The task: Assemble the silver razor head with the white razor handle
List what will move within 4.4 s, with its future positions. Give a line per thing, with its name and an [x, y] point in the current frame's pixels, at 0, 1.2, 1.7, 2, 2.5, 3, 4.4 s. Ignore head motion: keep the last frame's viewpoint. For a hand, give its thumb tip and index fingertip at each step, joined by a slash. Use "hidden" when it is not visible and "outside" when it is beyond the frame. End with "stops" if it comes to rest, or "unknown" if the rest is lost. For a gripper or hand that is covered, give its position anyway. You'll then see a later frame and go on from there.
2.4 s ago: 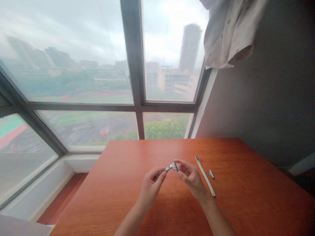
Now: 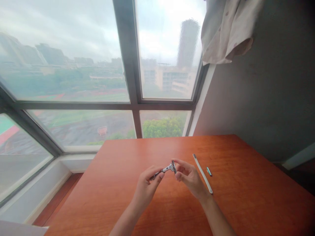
razor with silver head and white-grey handle: [163, 170] [163, 171] [163, 171] [163, 171] [163, 171] [163, 171] [166, 177]
right hand: [176, 174]/[171, 162] [175, 175]/[170, 163] [175, 174]/[170, 162] [175, 174]/[171, 163] [175, 174]/[172, 163] [174, 170]/[171, 161] [173, 164]/[170, 162]

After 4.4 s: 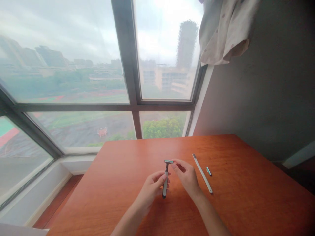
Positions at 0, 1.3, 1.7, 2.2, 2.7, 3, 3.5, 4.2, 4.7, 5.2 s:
razor with silver head and white-grey handle: [166, 178] [195, 169] stops
left hand: [167, 174]/[171, 174] [166, 180]/[167, 172] [166, 181]/[168, 174] [166, 181]/[169, 175] [163, 180]/[170, 174] [164, 180]/[169, 178] stops
right hand: [173, 164]/[170, 163] [196, 168]/[196, 171] [195, 167]/[195, 169] [193, 162]/[193, 165] [165, 175]/[162, 181] [166, 174]/[165, 181] stops

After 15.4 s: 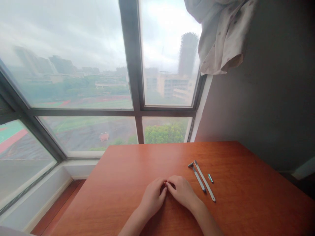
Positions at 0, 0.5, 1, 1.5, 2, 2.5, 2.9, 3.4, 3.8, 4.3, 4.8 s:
razor with silver head and white-grey handle: [197, 176] [197, 176] [197, 176] [197, 176] [197, 176] [197, 176] [197, 176] [197, 176] [197, 176] [197, 176] [179, 178]
long white handle: [205, 181] [205, 181] [205, 181] [205, 181] [205, 181] [205, 181] [205, 181] [205, 181] [205, 181] [205, 181] [184, 182]
small teal and silver razor cartridge: [211, 178] [211, 178] [211, 178] [211, 178] [211, 178] [211, 178] [211, 178] [211, 178] [211, 178] [198, 177] [186, 176]
right hand: [168, 183]/[166, 187] [168, 183]/[166, 188] [167, 184]/[166, 188] [168, 184]/[167, 188] [167, 186]/[167, 190] [168, 186]/[167, 189] [167, 186]/[167, 190] [169, 185]/[167, 190] [186, 169]/[184, 171] [208, 176]/[203, 173] [186, 176]/[181, 174]

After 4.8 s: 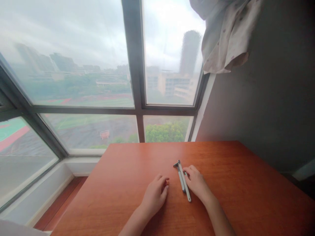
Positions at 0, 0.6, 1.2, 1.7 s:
razor with silver head and white-grey handle: [180, 176] [165, 177] stops
long white handle: [185, 181] [170, 183] stops
small teal and silver razor cartridge: [187, 175] [181, 175] [175, 176] [174, 176]
right hand: [187, 175]/[182, 173] [173, 178]/[169, 178] [177, 178]/[174, 176] [175, 180]/[175, 181]

